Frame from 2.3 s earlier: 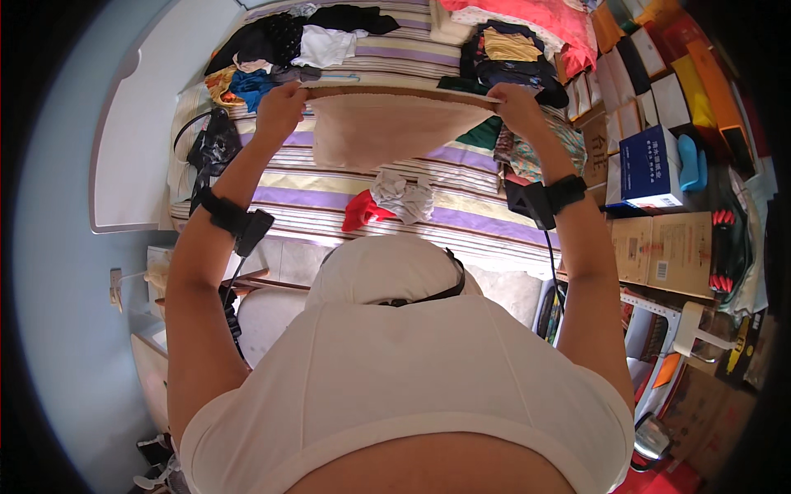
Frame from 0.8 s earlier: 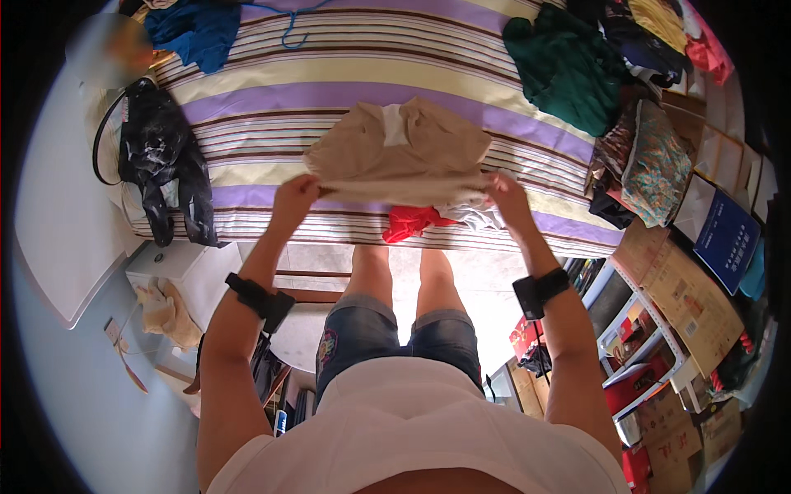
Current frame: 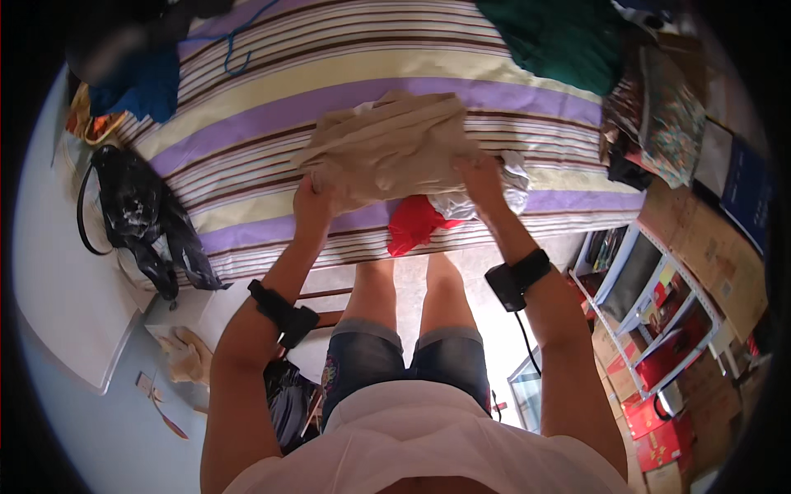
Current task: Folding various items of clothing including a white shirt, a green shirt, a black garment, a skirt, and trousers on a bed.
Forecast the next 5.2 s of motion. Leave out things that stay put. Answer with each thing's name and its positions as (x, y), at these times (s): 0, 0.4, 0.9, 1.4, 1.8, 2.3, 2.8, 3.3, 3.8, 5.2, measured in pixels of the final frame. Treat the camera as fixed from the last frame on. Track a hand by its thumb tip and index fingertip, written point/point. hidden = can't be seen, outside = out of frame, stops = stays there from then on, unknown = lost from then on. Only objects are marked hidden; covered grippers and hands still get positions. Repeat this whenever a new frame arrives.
beige underwear: (389, 151) (490, 245) (552, 327) (571, 364) (598, 372) (602, 361) hidden hidden hidden hidden
teal blue shirt: (138, 89) (138, 89) (138, 89) (138, 89) (138, 89) (138, 89) (138, 89) (138, 89) (138, 89) (294, 260)
left hand: (341, 184)/(335, 176) (496, 313)/(524, 289) (561, 349)/(560, 337) (607, 351)/(608, 343) (616, 353)/(616, 345) (607, 369)/(605, 359) (536, 391)/(538, 381) (361, 362)/(351, 348) (253, 258)/(237, 241) (338, 317)/(356, 293)
right hand: (462, 159)/(464, 151) (512, 267)/(494, 264) (553, 336)/(550, 332) (572, 374)/(573, 369) (595, 381)/(596, 378) (585, 350)/(582, 345) (615, 336)/(610, 331) (589, 343)/(586, 331) (544, 280)/(534, 259) (375, 275)/(362, 242)

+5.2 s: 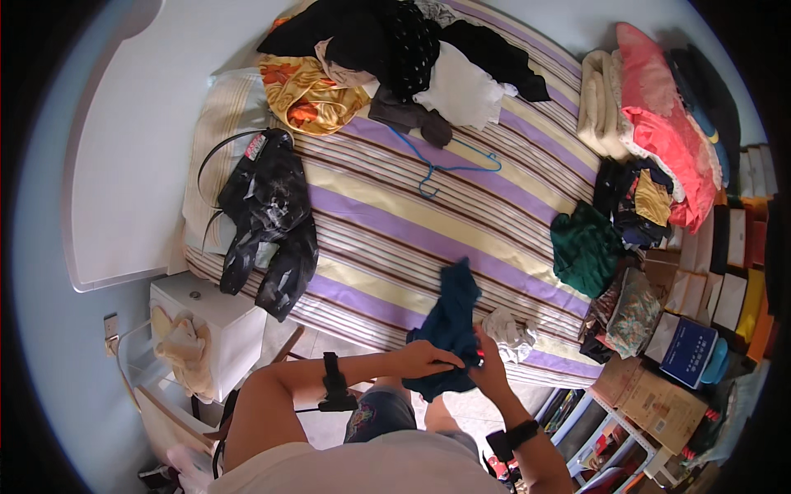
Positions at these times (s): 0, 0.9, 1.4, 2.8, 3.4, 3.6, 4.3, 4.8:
teal blue shirt: (449, 327) (472, 249) (432, 319) (419, 490) (469, 483) (467, 473) outside (498, 478)
left hand: (449, 368)/(461, 359) (431, 438)/(420, 412) outside outside outside outside outside outside
right hand: (479, 351)/(485, 332) (667, 375)/(673, 351) (684, 449)/(697, 425) outside outside outside outside outside

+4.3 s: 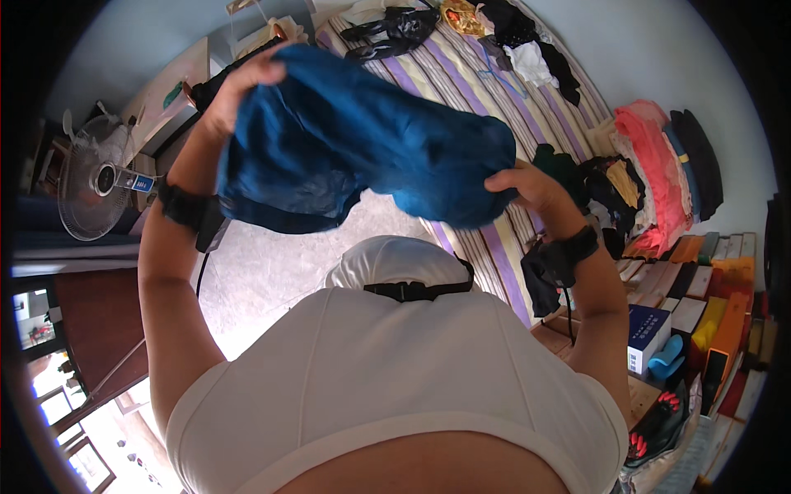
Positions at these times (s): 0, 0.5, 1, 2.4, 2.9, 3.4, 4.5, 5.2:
teal blue shirt: (365, 142) (406, 224) (427, 230) (645, 238) (590, 255) stops
left hand: (278, 68)/(314, 61) (359, 190)/(386, 197) (375, 192)/(386, 194) (630, 215)/(632, 211) (528, 232)/(530, 226) (445, 174)/(441, 172) (455, 65)/(455, 62) (491, 64)/(501, 60)
right hand: (485, 180)/(459, 164) (468, 223)/(443, 224) (475, 238)/(469, 237) (646, 289)/(655, 281) (566, 303)/(580, 295) (537, 276)/(544, 269) (541, 155)/(546, 145) (482, 177)/(487, 181)

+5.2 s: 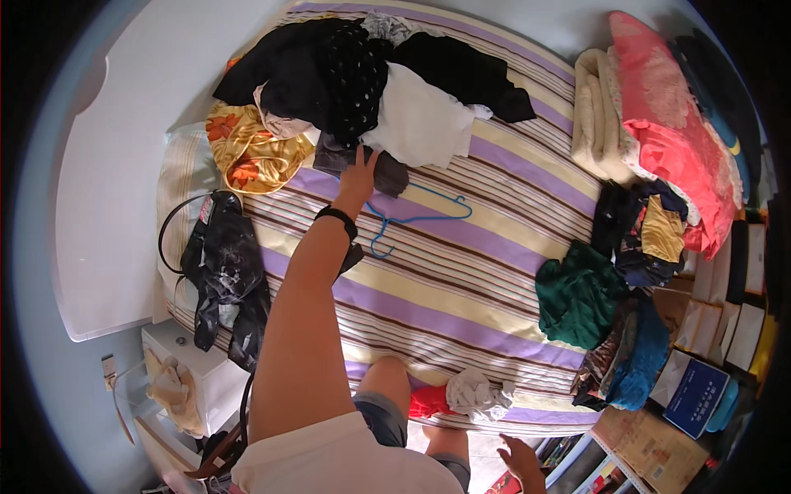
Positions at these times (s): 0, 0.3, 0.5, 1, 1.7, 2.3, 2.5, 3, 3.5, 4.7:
dark gray trousers: (365, 164) (365, 172) (365, 257) (486, 427) outside hidden hidden outside outside outside
left hand: (365, 180)/(372, 155) (372, 202)/(370, 197) (396, 295)/(397, 288) (498, 442)/(518, 431) outside unknown
right hand: (498, 450)/(503, 434) (490, 443)/(495, 427) (496, 439)/(500, 422) (496, 469)/(529, 437) outside unknown

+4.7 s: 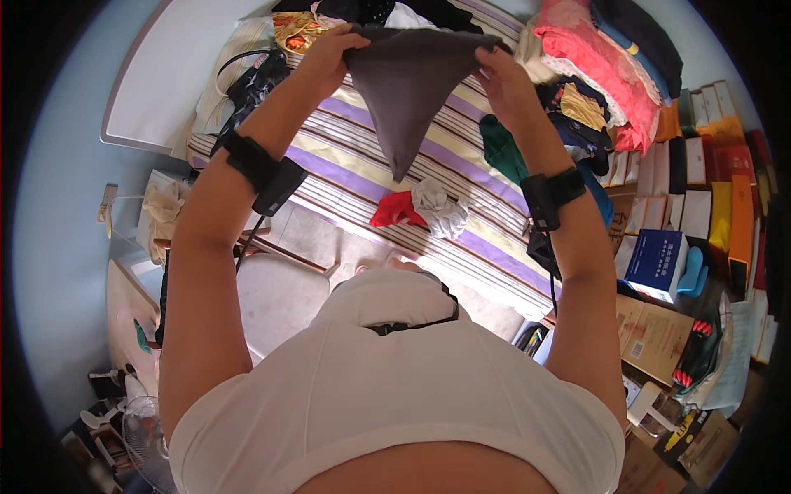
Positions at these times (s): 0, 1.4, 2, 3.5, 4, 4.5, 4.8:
dark gray trousers: (414, 80) (373, 186) (373, 188) (451, 348) (478, 447) (488, 441) (488, 441)
left hand: (365, 41)/(367, 33) (355, 226)/(346, 228) (365, 216)/(366, 220) (472, 349)/(467, 349) (491, 399)/(487, 397) (494, 397)/(489, 395) (496, 383)/(490, 380)
right hand: (486, 52)/(475, 45) (404, 215)/(409, 209) (395, 207)/(394, 215) (438, 379)/(454, 379) (489, 470)/(492, 471) (481, 424)/(479, 419) (487, 405)/(485, 400)

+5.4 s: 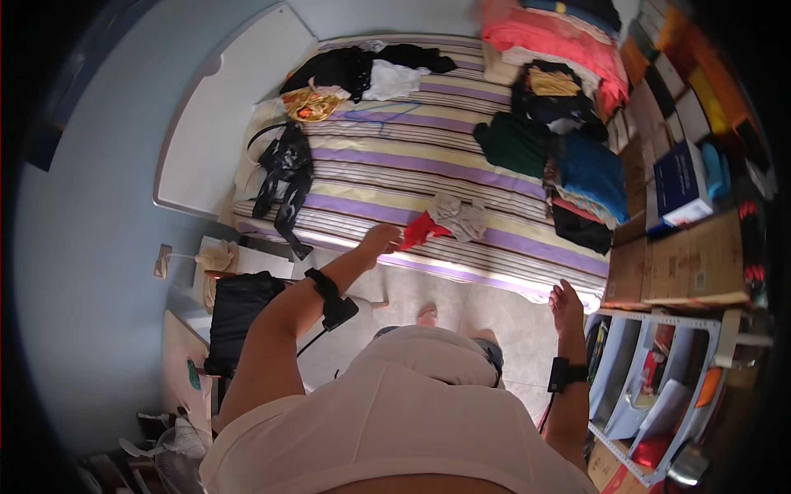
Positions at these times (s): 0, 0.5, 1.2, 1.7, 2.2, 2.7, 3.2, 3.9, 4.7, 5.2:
bundled tan garment: (328, 90) (328, 90) (328, 90) (334, 92) (331, 87) (374, 140) (389, 124) (491, 151) (490, 180) (548, 324)
black polka-dot garment: (349, 70) (349, 70) (349, 70) (349, 70) (357, 74) (381, 104) (385, 117) stops
left hand: (401, 230)/(402, 234) (343, 173)/(346, 176) (329, 107)/(329, 111) (339, 102)/(330, 103) (351, 92)/(347, 90) (381, 146)/(385, 150) (390, 116)/(394, 130) (463, 156)/(469, 159) (467, 191)/(471, 167) (530, 309)/(536, 310)
right hand: (567, 286)/(562, 283) (520, 180)/(516, 182) (502, 110)/(501, 113) (472, 152)/(475, 159) (472, 182)/(474, 186) (429, 134)/(431, 139) (428, 125)/(428, 134) (500, 165)/(495, 157) (494, 196)/(489, 186) (550, 330)/(537, 319)

